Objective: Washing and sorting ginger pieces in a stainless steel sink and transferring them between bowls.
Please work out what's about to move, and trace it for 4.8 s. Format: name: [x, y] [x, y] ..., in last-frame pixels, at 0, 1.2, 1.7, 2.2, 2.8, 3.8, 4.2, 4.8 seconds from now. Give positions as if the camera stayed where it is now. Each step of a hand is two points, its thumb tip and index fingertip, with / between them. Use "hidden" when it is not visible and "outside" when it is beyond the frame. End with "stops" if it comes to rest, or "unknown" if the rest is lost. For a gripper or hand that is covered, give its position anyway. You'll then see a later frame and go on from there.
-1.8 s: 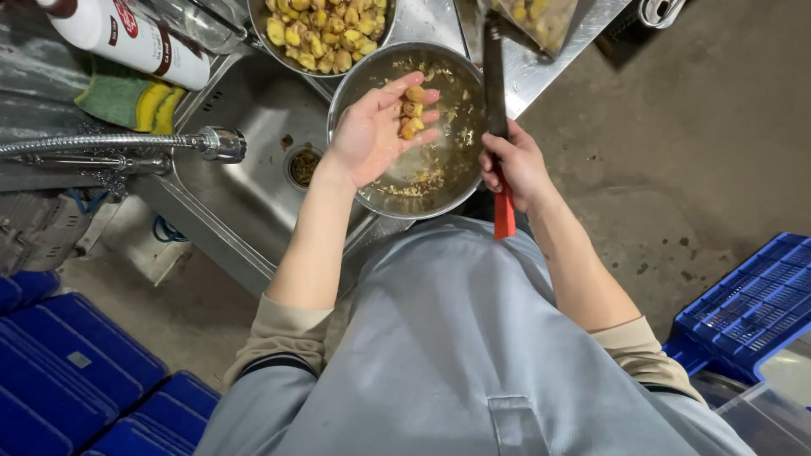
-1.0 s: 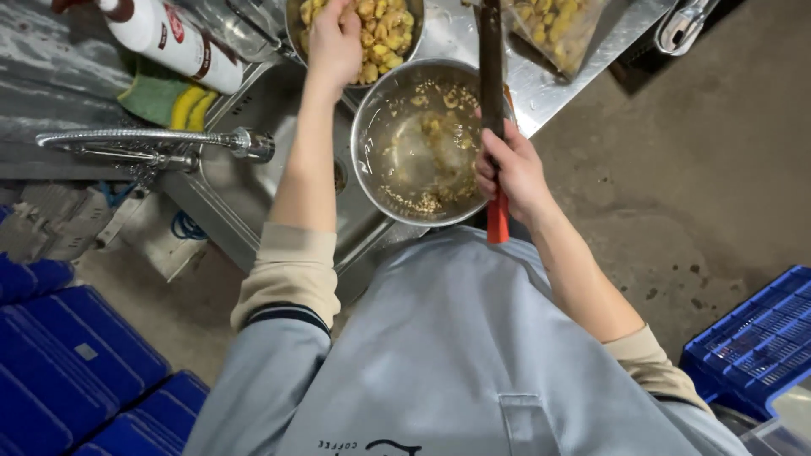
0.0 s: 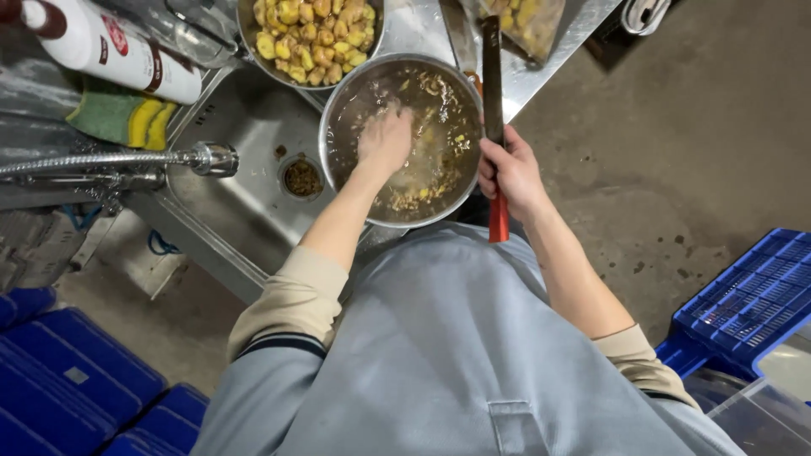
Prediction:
steel mixing bowl: [404, 141] [403, 142] [405, 142] [407, 141] [405, 140] [405, 138] [370, 153] [284, 176]
red-handled knife: [495, 129] [491, 129] [492, 129] [495, 130] [493, 126] [497, 98] [446, 105] [371, 174]
left hand: [410, 128]/[406, 120] [381, 104]/[401, 110] [401, 115]/[386, 134] unknown
right hand: [483, 139]/[479, 130] [479, 140]/[475, 120] [480, 138]/[476, 120] [481, 140]/[478, 123] [480, 139]/[475, 121] [471, 138]/[487, 83] [427, 148]/[431, 87] [319, 184]/[244, 156]

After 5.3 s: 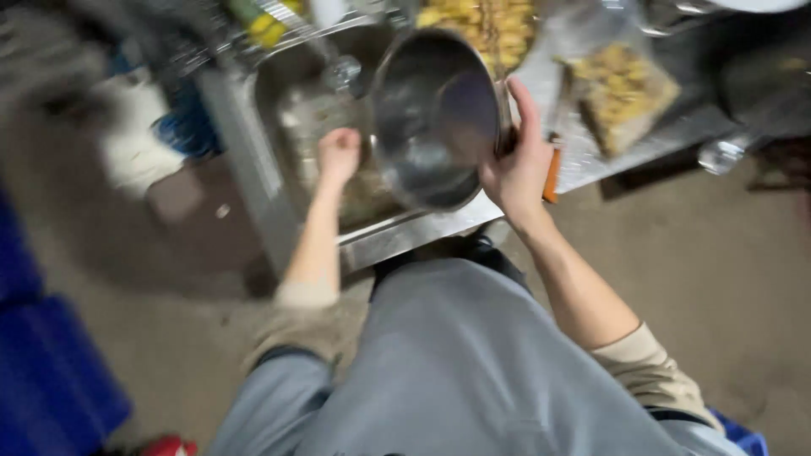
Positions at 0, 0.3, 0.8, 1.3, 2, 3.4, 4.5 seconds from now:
steel mixing bowl: [437, 120] [488, 168] [491, 165] [491, 162] [492, 163] [399, 146] [362, 143]
red-handled knife: [507, 127] [586, 186] [576, 127] [568, 119] stops
clear plastic bag: [613, 79] [613, 79] [639, 89] [671, 52] [589, 179] [383, 148] [541, 120]
batch of yellow ginger chunks: [618, 91] [618, 91] [659, 83] [681, 58] [597, 199] [377, 157] [356, 157]
left hand: [357, 135]/[353, 136] [368, 134]/[362, 130] [362, 142]/[352, 138] [403, 157]/[399, 161] [378, 141]/[367, 134] [359, 201]/[342, 175] [340, 185]/[320, 177]
right hand: [494, 150]/[514, 86] [555, 191]/[598, 168] [596, 139]/[615, 116] [742, 48]/[723, 49] [628, 162]/[618, 152] [421, 140]/[426, 145] [621, 51]/[616, 56]

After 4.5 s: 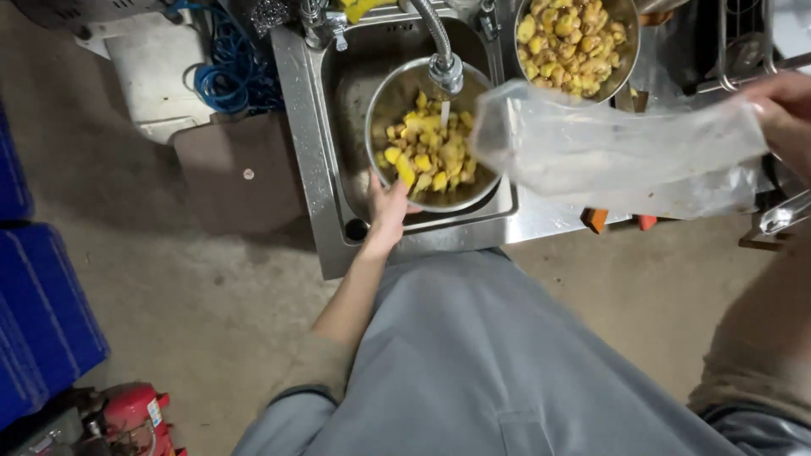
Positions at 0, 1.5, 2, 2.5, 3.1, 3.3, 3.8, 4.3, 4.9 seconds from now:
clear plastic bag: [621, 149] hidden [664, 131] stops
batch of yellow ginger chunks: [428, 148] [425, 140] [430, 139] [420, 134] [416, 138] [418, 145] [419, 127] [420, 149] [419, 157]
left hand: [405, 173]/[379, 160] [433, 169]/[424, 143] [407, 144]/[404, 132] [420, 142]/[408, 108] [394, 135]/[379, 111] [400, 132]/[390, 119] [399, 96]/[406, 93] [414, 120]/[402, 106] [405, 141]/[400, 122]

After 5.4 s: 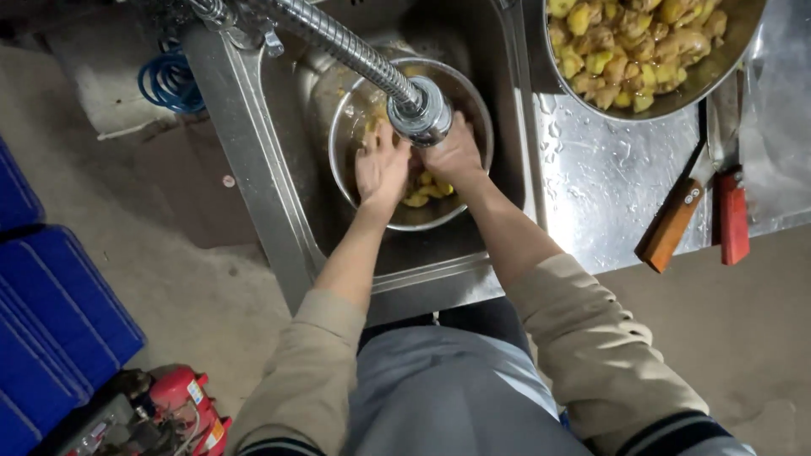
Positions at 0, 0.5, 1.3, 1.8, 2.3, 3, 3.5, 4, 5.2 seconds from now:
red-handled knife: [729, 165] [729, 165] [729, 165] [729, 165] [729, 165] [729, 165] [729, 165] [730, 177] [711, 168]
steel bowl full of soaking ginger: [653, 28] [653, 28] [653, 28] [653, 28] [653, 28] [616, 92] [628, 108] [637, 111] [637, 111]
batch of yellow ginger chunks: [421, 175] [414, 174] [421, 177] [413, 182] [426, 157] [424, 172] stops
left hand: [399, 154]/[401, 143] [391, 148]/[386, 129] [417, 156]/[389, 108] [393, 151]/[389, 135] [455, 155]/[453, 160] [650, 91]/[632, 54] [618, 84]/[650, 65] [667, 83]/[674, 60] [693, 146]/[695, 115]
right hand: [430, 142]/[437, 126] [444, 177]/[454, 145] [426, 126]/[443, 109] [438, 128]/[437, 123] [646, 111]/[617, 91] [619, 192]/[609, 148] [656, 183]/[651, 147] [731, 215]/[767, 180] [769, 240]/[809, 141]

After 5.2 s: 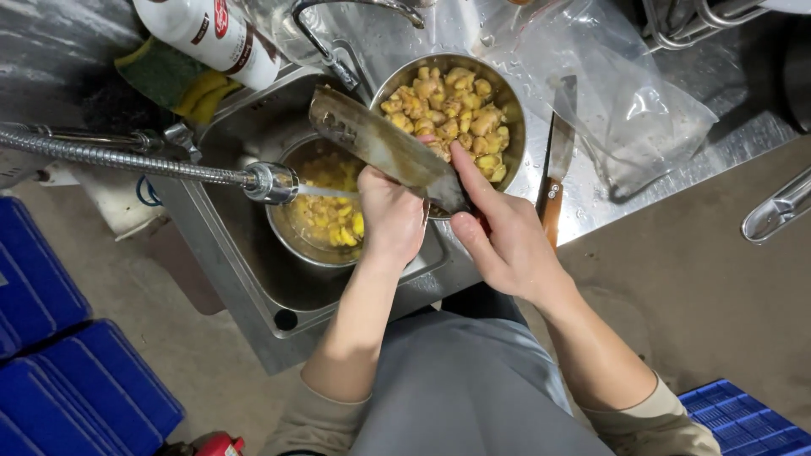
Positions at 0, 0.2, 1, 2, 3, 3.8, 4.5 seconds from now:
red-handled knife: [424, 175] [424, 169] [451, 157] [519, 146] [335, 194] stops
single ginger piece: hidden hidden [425, 170] [467, 145] [315, 208] [308, 210] hidden
left hand: [443, 158]/[433, 138] [444, 155]/[436, 142] [452, 159]/[443, 162] [468, 152]/[462, 130] [334, 196]/[323, 189] [324, 195]/[314, 188] [320, 195]/[317, 194]
right hand: [462, 215]/[458, 147] [466, 212]/[457, 144] [482, 196]/[457, 160] [543, 176]/[528, 138] [343, 188]/[330, 192] [342, 191]/[334, 236] [346, 195]/[337, 222]

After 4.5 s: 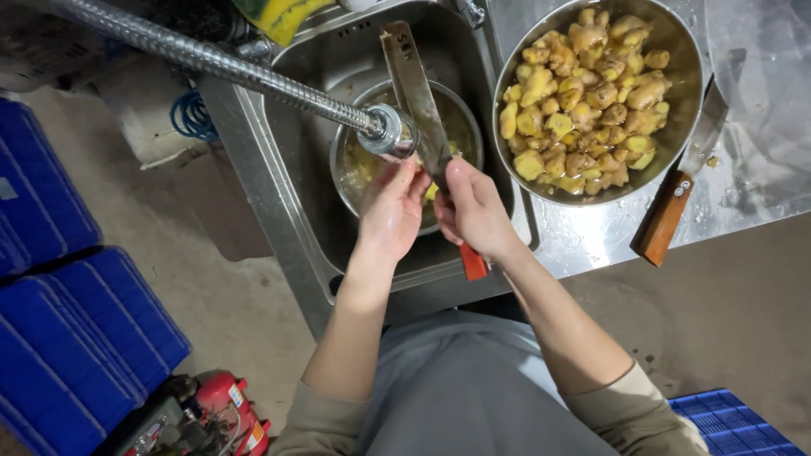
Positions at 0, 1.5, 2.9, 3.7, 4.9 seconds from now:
red-handled knife: [435, 152] [506, 175] [457, 165] [432, 136] [452, 157]
left hand: [410, 155]/[406, 153] [409, 159]/[419, 180] [414, 162]/[411, 152] [413, 158]/[410, 148] [419, 162]/[411, 161]
right hand: [453, 160]/[434, 191] [523, 227]/[520, 195] [477, 166]/[456, 228] [452, 134]/[436, 185] [464, 157]/[440, 177]

